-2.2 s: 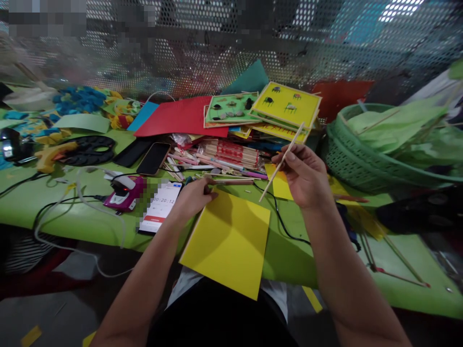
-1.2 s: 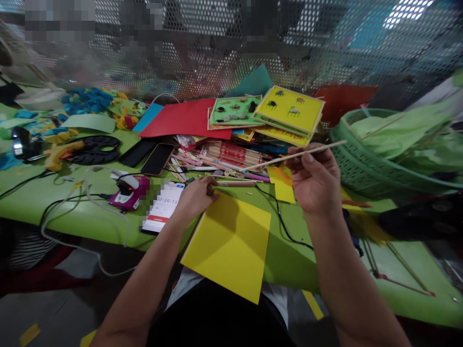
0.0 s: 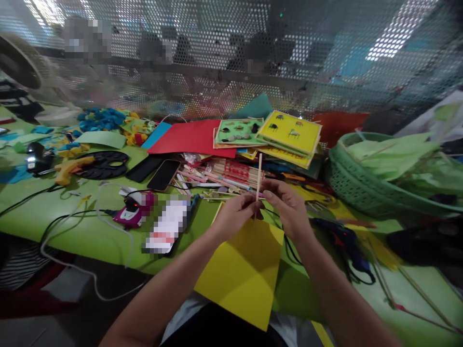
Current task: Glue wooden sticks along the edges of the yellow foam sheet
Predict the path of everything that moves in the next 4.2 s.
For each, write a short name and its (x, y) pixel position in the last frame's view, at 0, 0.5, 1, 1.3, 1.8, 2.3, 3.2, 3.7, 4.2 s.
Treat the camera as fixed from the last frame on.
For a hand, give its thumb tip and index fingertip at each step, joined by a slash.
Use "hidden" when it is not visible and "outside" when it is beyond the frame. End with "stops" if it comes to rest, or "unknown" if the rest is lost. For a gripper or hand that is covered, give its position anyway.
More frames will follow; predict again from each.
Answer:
thin wooden stick: (258, 187) (266, 191) (266, 193) (261, 194) (262, 194) (261, 197) (265, 195) (247, 176) (232, 192)
left hand: (266, 203)/(260, 213) (261, 210)/(253, 217) (258, 212)/(253, 217) (259, 209)/(250, 216) (264, 206)/(254, 214) (269, 205)/(262, 216) (264, 208)/(259, 218) (240, 190)/(241, 190) (218, 206)/(223, 196)
right hand: (263, 193)/(261, 185) (261, 192)/(267, 199) (265, 193)/(273, 205) (266, 192)/(269, 201) (263, 191)/(263, 196) (266, 191)/(265, 197) (268, 189)/(269, 198) (321, 186)/(315, 205) unknown

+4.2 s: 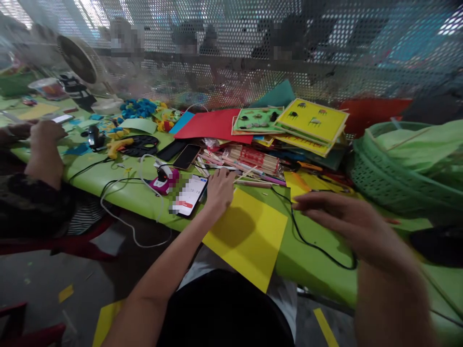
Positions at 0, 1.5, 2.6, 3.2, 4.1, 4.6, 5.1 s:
yellow foam sheet: (247, 235) (259, 219) (257, 220) stops
left hand: (231, 184)/(236, 177) (254, 172)/(255, 176) (250, 175)/(252, 177) (251, 176)/(252, 179) (253, 179)/(256, 181) (253, 178)/(256, 181) (252, 180)/(256, 184)

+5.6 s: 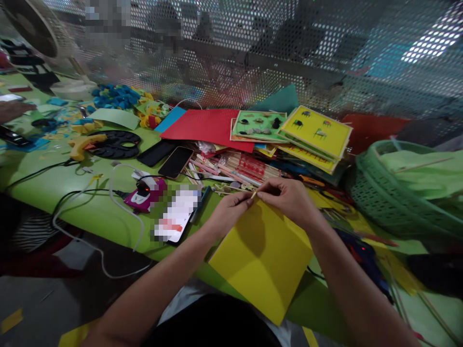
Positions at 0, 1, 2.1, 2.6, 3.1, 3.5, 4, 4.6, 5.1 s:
yellow foam sheet: (263, 255) (261, 256) (262, 254) (260, 251) (260, 251) (260, 249) (260, 249) (261, 241) (263, 246)
left hand: (257, 201)/(263, 199) (257, 201)/(262, 201) (253, 199)/(256, 199) (250, 198)/(251, 200) (248, 197)/(250, 198) (248, 195)/(248, 196) (247, 194)/(247, 196) (244, 190)/(245, 190) (248, 196)/(247, 194)
right hand: (260, 194)/(257, 197) (260, 194)/(257, 197) (262, 192)/(259, 193) (264, 190)/(262, 193) (265, 190)/(265, 194) (268, 190)/(269, 194) (272, 190)/(275, 195) (276, 185)/(275, 190) (257, 193)/(260, 196)

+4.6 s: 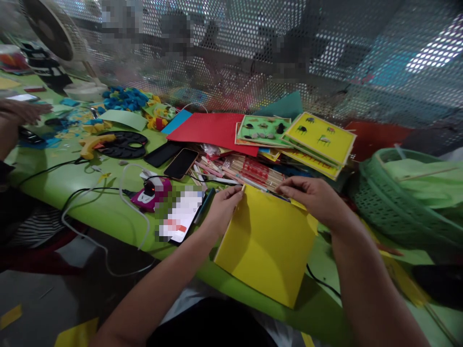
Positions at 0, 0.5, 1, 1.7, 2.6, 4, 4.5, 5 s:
yellow foam sheet: (265, 244) (267, 249) (274, 251) (268, 251) (266, 250) (267, 252) (267, 250) (266, 249)
left hand: (249, 193)/(250, 193) (253, 199)/(252, 197) (264, 199)/(261, 200) (260, 197)/(258, 198) (260, 198)/(258, 200) (261, 202)/(258, 202) (258, 198)/(255, 202) (258, 199)/(253, 202)
right hand: (281, 189)/(280, 194) (262, 196)/(265, 199) (264, 196)/(264, 201) stops

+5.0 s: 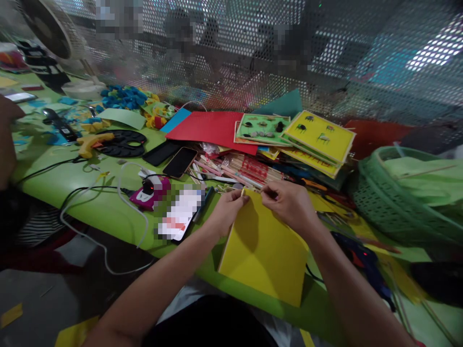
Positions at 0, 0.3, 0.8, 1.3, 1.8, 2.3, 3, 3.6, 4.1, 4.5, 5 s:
right hand: (266, 195)/(264, 199) (267, 193)/(265, 198) (269, 192)/(269, 197) (282, 185)/(281, 189) (280, 191)/(269, 184) (259, 201)/(262, 203) (263, 197)/(261, 201) (267, 195)/(266, 199) (273, 187)/(274, 194) (261, 198)/(262, 202) (262, 199)/(262, 204)

